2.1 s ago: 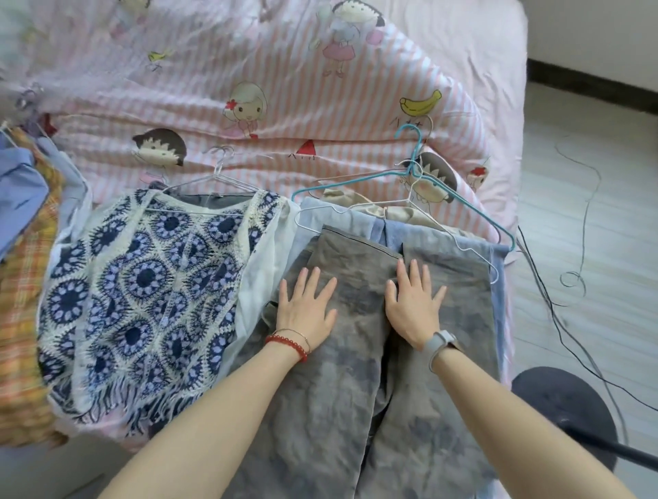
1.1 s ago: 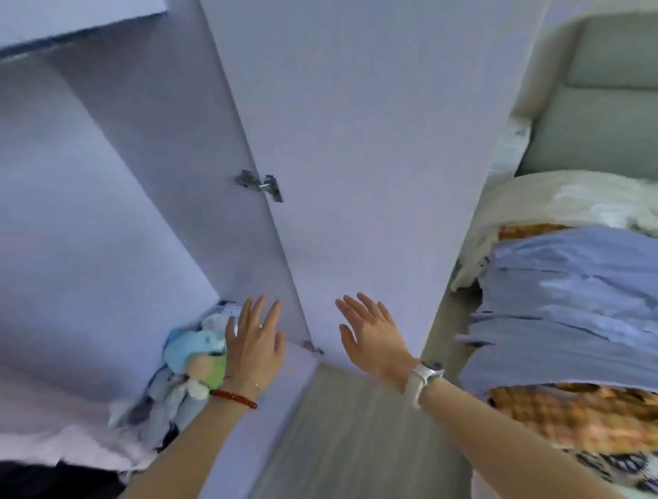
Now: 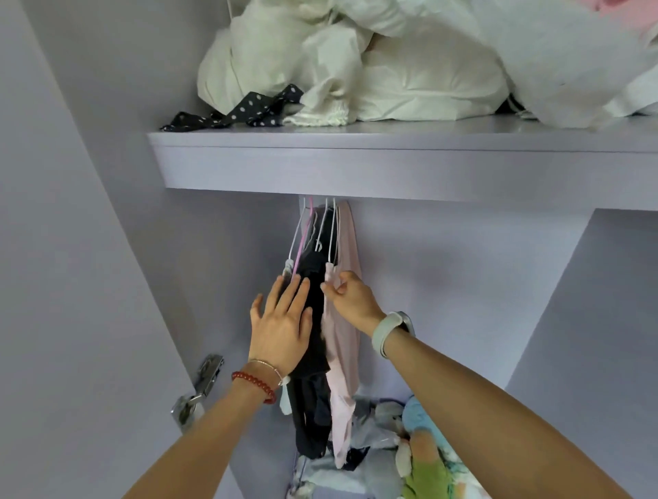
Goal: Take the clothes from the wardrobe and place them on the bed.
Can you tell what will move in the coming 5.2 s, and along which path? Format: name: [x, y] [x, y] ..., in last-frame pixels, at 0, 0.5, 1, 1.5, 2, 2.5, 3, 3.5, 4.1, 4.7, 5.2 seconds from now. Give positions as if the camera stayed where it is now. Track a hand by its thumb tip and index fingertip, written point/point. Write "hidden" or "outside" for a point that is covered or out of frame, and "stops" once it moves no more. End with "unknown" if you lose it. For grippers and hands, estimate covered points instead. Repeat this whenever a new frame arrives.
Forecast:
pink printed T-shirt on hanger: [342, 355] [355, 345] [376, 349] outside hidden hidden hidden hidden hidden hidden hidden
left hand: [306, 307]/[303, 285] [311, 311]/[311, 291] [330, 310]/[330, 289] [507, 414]/[507, 407] unknown
right hand: [322, 282]/[331, 282] [359, 261]/[362, 262] [406, 289]/[408, 287] outside unknown

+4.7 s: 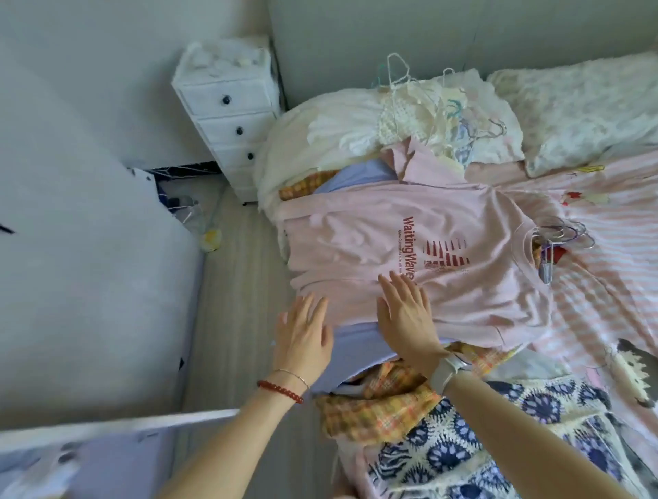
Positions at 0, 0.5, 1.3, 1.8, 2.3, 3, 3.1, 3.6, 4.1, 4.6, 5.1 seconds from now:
left hand: [323, 323]/[322, 297] outside unknown
right hand: [381, 295]/[381, 273] outside unknown

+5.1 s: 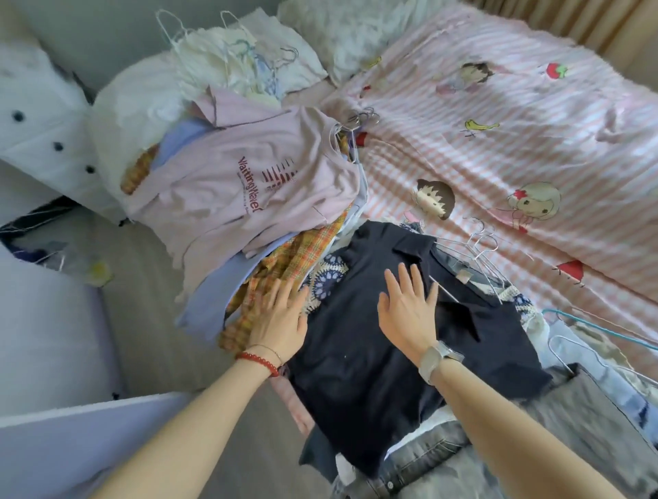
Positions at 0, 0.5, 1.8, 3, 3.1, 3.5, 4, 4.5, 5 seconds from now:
left hand: [302, 308]/[303, 280] outside unknown
right hand: [384, 292]/[389, 269] outside unknown

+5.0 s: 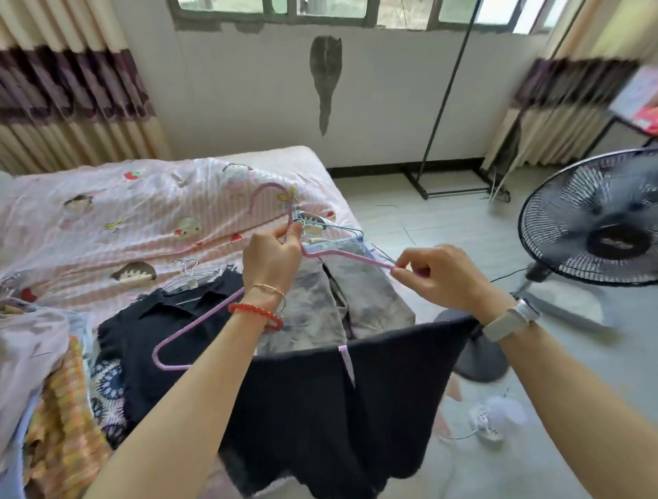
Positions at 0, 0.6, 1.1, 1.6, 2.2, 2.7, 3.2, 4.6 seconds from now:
black trousers on pink hanger: [339, 412] [387, 143] [344, 260] [294, 296] stops
left hand: [298, 217]/[301, 224] [321, 147]/[311, 145] [318, 279]/[304, 267] [274, 274]/[264, 261] outside unknown
right hand: [389, 267]/[400, 275] [375, 170]/[376, 173] [340, 233]/[342, 232] [306, 242]/[300, 234] outside unknown

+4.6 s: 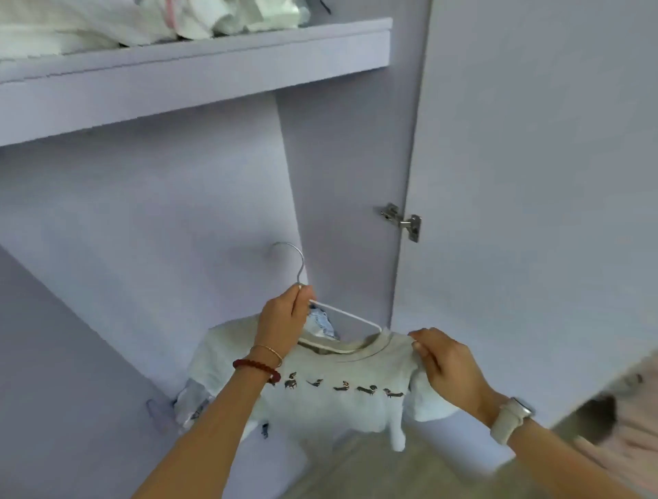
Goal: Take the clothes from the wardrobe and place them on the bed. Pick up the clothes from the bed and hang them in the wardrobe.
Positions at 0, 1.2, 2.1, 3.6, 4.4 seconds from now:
light grey dog-print T-shirt on hanger: [329, 391] outside outside hidden outside

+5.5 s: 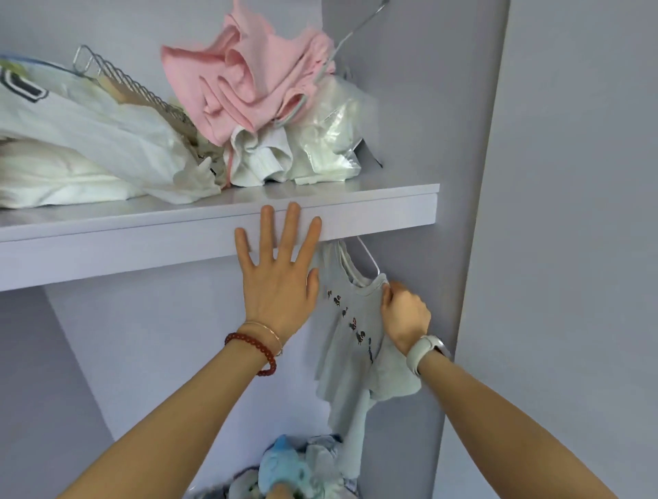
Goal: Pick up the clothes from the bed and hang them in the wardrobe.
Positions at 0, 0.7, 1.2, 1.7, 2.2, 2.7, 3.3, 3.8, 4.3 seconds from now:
light grey dog-print T-shirt on hanger: [355, 340] [361, 333] [368, 348] stops
left hand: [309, 265]/[311, 216] [305, 279]/[314, 229] outside unknown
right hand: [387, 279]/[392, 291] [389, 326]/[393, 295] outside unknown

